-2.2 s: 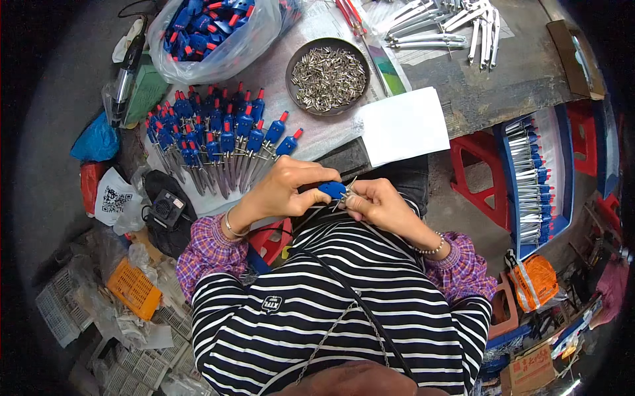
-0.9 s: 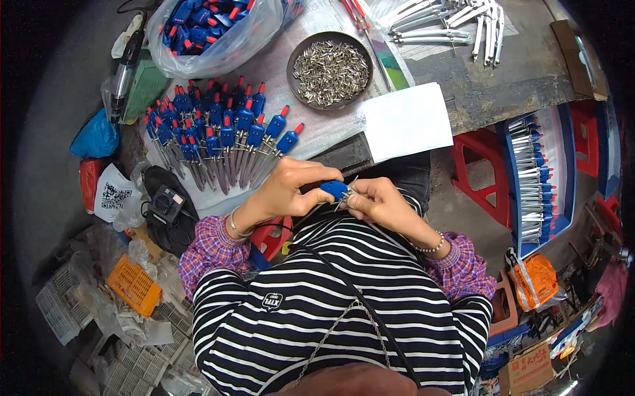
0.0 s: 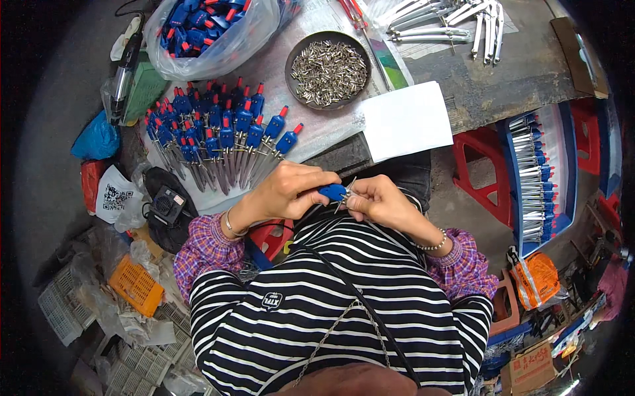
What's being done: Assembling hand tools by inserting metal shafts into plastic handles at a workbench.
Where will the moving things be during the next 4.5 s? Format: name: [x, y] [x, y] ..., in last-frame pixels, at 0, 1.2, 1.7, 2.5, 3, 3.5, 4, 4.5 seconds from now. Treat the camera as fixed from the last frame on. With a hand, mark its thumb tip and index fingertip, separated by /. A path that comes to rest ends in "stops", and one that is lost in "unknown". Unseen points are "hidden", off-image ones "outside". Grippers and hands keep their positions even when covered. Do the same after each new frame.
metal compass with blue, red-tipped handle: [342, 196] [342, 199] [341, 193] [342, 188] [347, 184] [349, 177] [345, 186] [345, 190]
left hand: [328, 200]/[338, 181] [331, 203]/[337, 186] [328, 196]/[336, 179] [330, 191]/[337, 172] [328, 190]/[338, 169] [329, 185]/[337, 158] [330, 187]/[338, 162] [330, 194]/[335, 170]
right hand: [343, 201]/[341, 210] [343, 204]/[342, 214] [343, 200]/[340, 211] [345, 195]/[343, 204] [352, 189]/[350, 198] [356, 188]/[362, 187] [348, 191]/[352, 206] [348, 196]/[347, 204]

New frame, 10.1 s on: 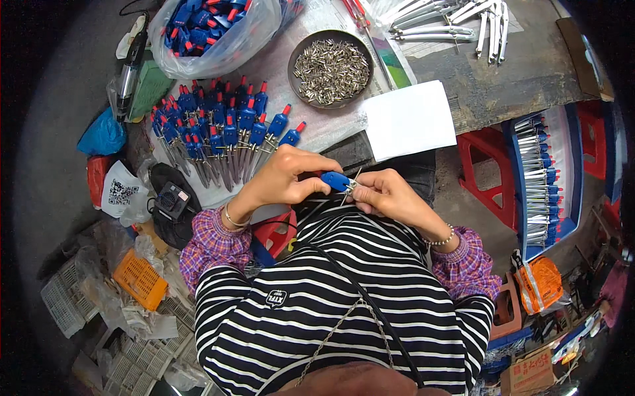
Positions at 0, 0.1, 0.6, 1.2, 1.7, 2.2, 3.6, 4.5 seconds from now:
metal compass with blue, red-tipped handle: [346, 185] [345, 184] [345, 184] [345, 180] [345, 182] [346, 181] [345, 179] [362, 159]
left hand: [329, 190]/[338, 170] [329, 190]/[336, 169] [329, 189]/[334, 169] [328, 185]/[332, 164] [328, 187]/[334, 167] [330, 186]/[338, 167] [325, 183]/[335, 165] [312, 122]/[322, 94]
right hand: [352, 194]/[352, 204] [350, 191]/[349, 202] [351, 190]/[351, 201] [352, 188]/[351, 197] [352, 189]/[354, 200] [352, 190]/[352, 200] [352, 185]/[359, 199] [365, 168]/[367, 183]

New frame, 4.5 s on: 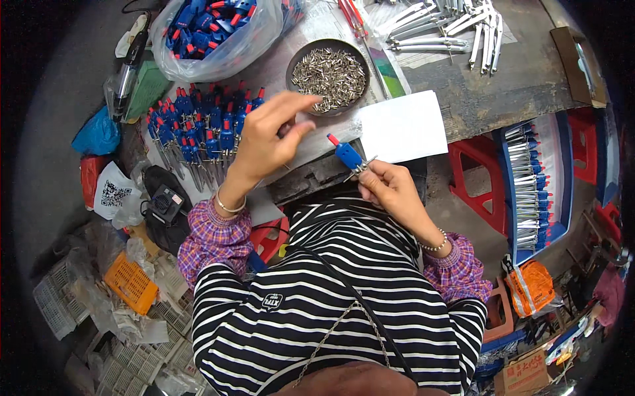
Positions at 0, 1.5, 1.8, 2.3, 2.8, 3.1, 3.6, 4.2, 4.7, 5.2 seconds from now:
left hand: [309, 128]/[319, 101] [315, 114]/[323, 105] [341, 153]/[341, 139] [340, 161]/[329, 149] [337, 160]/[332, 153] [338, 159]/[336, 146] [336, 169]/[339, 144] [325, 94]/[331, 71] [315, 85]/[319, 76] [307, 83]/[313, 74]
right hand: [359, 174]/[361, 189] [367, 171]/[363, 183] [366, 173]/[365, 181] [368, 177]/[368, 167] [365, 180]/[363, 168] [364, 180]/[361, 172] [358, 188]/[356, 196] [368, 174]/[358, 176] [369, 174]/[363, 183] [367, 176]/[364, 188]

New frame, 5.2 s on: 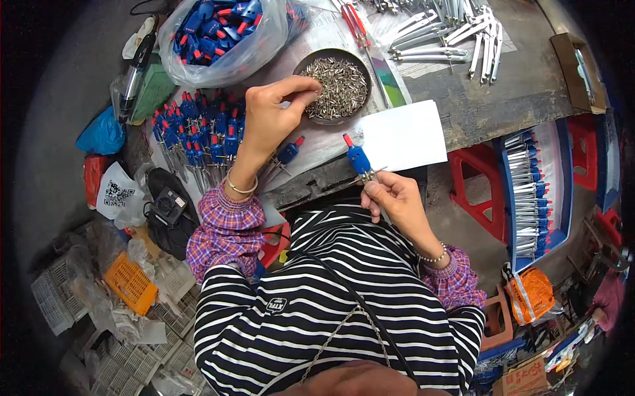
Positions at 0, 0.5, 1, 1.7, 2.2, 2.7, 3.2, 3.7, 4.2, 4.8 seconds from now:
metal compass with blue, red-tipped handle: [364, 169] [365, 168] [361, 170] [354, 177] [356, 182] [361, 200] [358, 212] [357, 213] [355, 225] [380, 193]
left hand: [310, 92]/[316, 83] [335, 151]/[340, 142] [345, 162]/[348, 155] [340, 171]/[344, 148] [337, 175]/[345, 154] [348, 206]/[355, 186] [346, 215]/[353, 197] [342, 213]/[351, 198] [341, 228]/[347, 213] [366, 145]/[379, 129]
right hand: [368, 184]/[365, 196] [367, 183]/[363, 193] [363, 187]/[360, 195] [360, 195]/[355, 187] [362, 194]/[359, 205] [359, 199]/[352, 198] [354, 207]/[347, 212] [355, 204]/[347, 217] [351, 218]/[346, 230] [381, 185]/[370, 186]

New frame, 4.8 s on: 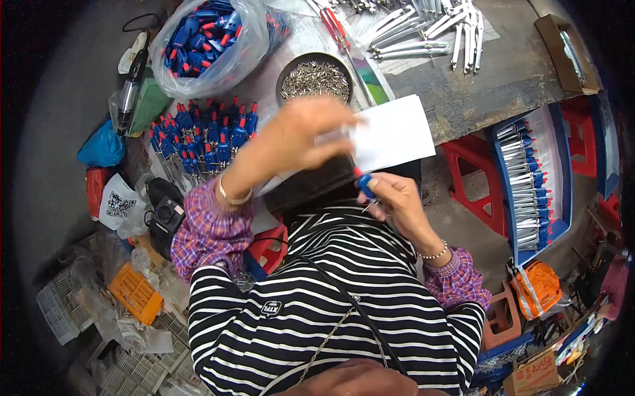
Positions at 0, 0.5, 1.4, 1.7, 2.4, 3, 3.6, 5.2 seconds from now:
metal compass with blue, red-tipped handle: [370, 191] [385, 179] [384, 194] [380, 183] [381, 190] [391, 178] [349, 169] hidden
red-handled metal file: [348, 54] [338, 60] [315, 188] [338, 151] [324, 42] [336, 41] stops
left hand: [349, 143]/[361, 126] [315, 35]/[337, 28] [370, 186]/[383, 180] [373, 166]/[379, 156] [306, 49]/[326, 37] [319, 50]/[342, 42] [334, 171]/[340, 159] [153, 124]/[153, 116]
right hand: [371, 182]/[360, 185] [382, 176]/[372, 173] [373, 176]/[365, 175] [374, 176]/[366, 178] [379, 181]/[369, 189] [388, 174]/[375, 170] [342, 180]/[347, 133] [481, 66]/[488, 55]

